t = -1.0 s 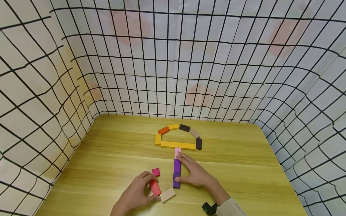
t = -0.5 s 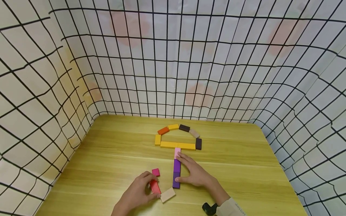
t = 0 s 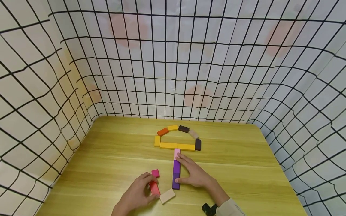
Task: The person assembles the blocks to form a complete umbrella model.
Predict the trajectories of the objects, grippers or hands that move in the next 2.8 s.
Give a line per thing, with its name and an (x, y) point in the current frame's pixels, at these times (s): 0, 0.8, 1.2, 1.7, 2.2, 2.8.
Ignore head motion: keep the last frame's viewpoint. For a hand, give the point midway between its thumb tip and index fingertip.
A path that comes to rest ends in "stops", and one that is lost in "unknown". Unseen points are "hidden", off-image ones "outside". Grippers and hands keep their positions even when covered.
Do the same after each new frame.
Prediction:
left hand: (161, 189) (159, 185) (156, 173) (160, 171) (158, 171) (158, 175)

